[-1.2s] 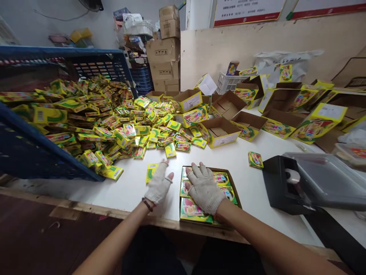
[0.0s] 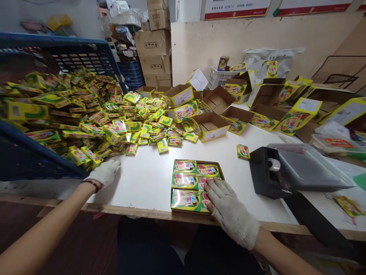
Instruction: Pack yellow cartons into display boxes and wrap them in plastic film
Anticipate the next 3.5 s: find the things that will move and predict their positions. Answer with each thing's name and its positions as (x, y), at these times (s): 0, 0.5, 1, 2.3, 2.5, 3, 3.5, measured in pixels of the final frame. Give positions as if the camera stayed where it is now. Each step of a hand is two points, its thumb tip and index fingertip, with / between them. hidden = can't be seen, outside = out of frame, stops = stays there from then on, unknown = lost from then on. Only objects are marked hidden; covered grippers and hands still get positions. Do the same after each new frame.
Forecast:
small yellow carton: (132, 171) (160, 172) (210, 170) (209, 168) hidden hidden hidden
small yellow carton: (163, 145) (163, 145) (163, 145) (208, 157) (206, 167) (205, 171) hidden
left hand: (114, 169)/(119, 166) (160, 176)/(161, 164) (183, 144)/(182, 147) (188, 152)/(187, 148) (190, 161)/(191, 161) (198, 172)/(200, 160) (200, 171)/(195, 162)
right hand: (208, 201)/(203, 187) (203, 175)/(201, 158) (216, 165)/(211, 165) (204, 161)/(203, 151) (204, 157)/(201, 158) (201, 163)/(201, 165) (201, 163)/(202, 165)

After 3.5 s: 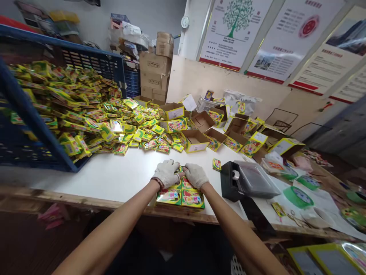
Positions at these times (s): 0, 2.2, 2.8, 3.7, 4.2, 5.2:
clear plastic film sheet: hidden (254, 172) (230, 151) (199, 157) (198, 182) (203, 176)
left hand: (183, 173)/(179, 166) (184, 179)/(185, 169) (177, 157)/(175, 143) (196, 171)/(196, 164) (197, 177)/(196, 164) (206, 181)/(202, 166)
right hand: (184, 167)/(185, 170) (242, 172)/(246, 171) (255, 157)/(252, 160) (194, 176)/(192, 177) (198, 178)/(198, 182) (200, 178)/(197, 181)

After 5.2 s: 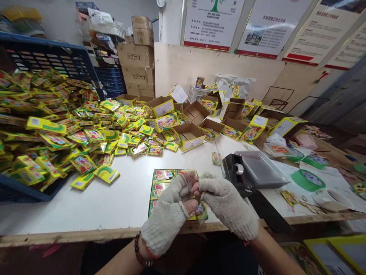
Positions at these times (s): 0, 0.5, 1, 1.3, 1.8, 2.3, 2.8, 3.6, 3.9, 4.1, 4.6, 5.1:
clear plastic film sheet: (201, 183) (197, 189) (196, 167) (205, 177) (217, 190) (176, 195) (175, 195) (174, 195) (171, 194) stops
left hand: (203, 201)/(197, 176) (205, 201)/(197, 174) (188, 165)/(188, 158) (156, 160)/(156, 159) (164, 181)/(168, 184) (158, 164)/(155, 163) (171, 174)/(177, 174) (201, 201)/(200, 179) (197, 197)/(200, 179) stops
right hand: (197, 191)/(192, 196) (198, 193)/(196, 199) (212, 173)/(210, 177) (264, 158)/(265, 163) (213, 165)/(209, 162) (189, 170)/(190, 174) (191, 169)/(190, 174) (208, 212)/(203, 208) (241, 194)/(237, 194) (254, 180)/(251, 183) (246, 179)/(244, 185) (250, 196)/(249, 203)

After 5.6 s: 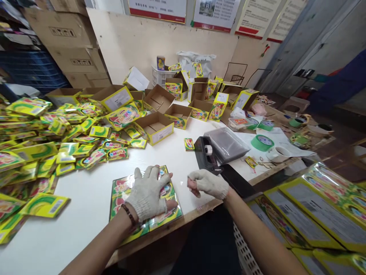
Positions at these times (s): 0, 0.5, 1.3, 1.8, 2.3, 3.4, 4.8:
filled yellow display box: (145, 203) (145, 203) (157, 176) (158, 175) (159, 176) (158, 175) (160, 172)
clear plastic film sheet: (146, 202) (148, 202) (157, 171) (157, 171) (159, 171) (159, 170) (160, 168)
left hand: (175, 202)/(171, 175) (169, 185)/(171, 172) (158, 201)/(168, 189) (156, 207)/(166, 194) (148, 209)/(161, 202) (137, 181)/(138, 186) (156, 205)/(164, 200)
right hand: (188, 185)/(196, 190) (172, 186)/(175, 190) (217, 161)/(215, 166) (218, 178)/(219, 184) (183, 195)/(185, 204) (174, 161)/(177, 160) (216, 176)/(217, 181)

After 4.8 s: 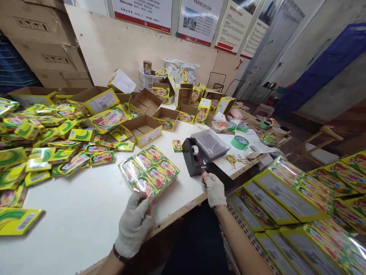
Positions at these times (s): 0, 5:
right hand: (202, 173)/(203, 177) (154, 185)/(149, 179)

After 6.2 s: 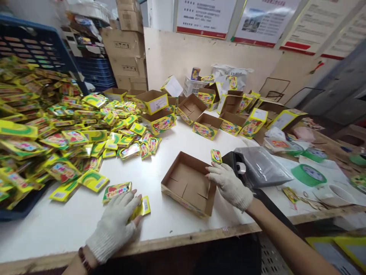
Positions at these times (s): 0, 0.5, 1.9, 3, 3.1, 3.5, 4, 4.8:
empty yellow display box: (190, 184) (180, 205) (96, 247) stops
small yellow carton: (140, 207) (134, 211) (113, 233) hidden hidden hidden hidden hidden
small yellow carton: (117, 192) (117, 192) (112, 215) hidden hidden hidden hidden hidden
bunch of yellow cartons: hidden hidden hidden (104, 221) (117, 208) (111, 217) (119, 219) (110, 229)
left hand: (138, 210)/(141, 197) (126, 223)/(130, 208) (98, 193)/(98, 186) (94, 194)/(97, 186) (104, 201)/(108, 189) (102, 193)/(104, 195) (120, 189)/(116, 185) (70, 204)/(98, 193)
right hand: (216, 180)/(204, 179) (180, 225)/(169, 214) (122, 227)/(111, 220) (98, 235)/(113, 202) (110, 211)/(114, 201) (101, 236)/(116, 205) (112, 232)/(121, 208) (104, 247)/(106, 211)

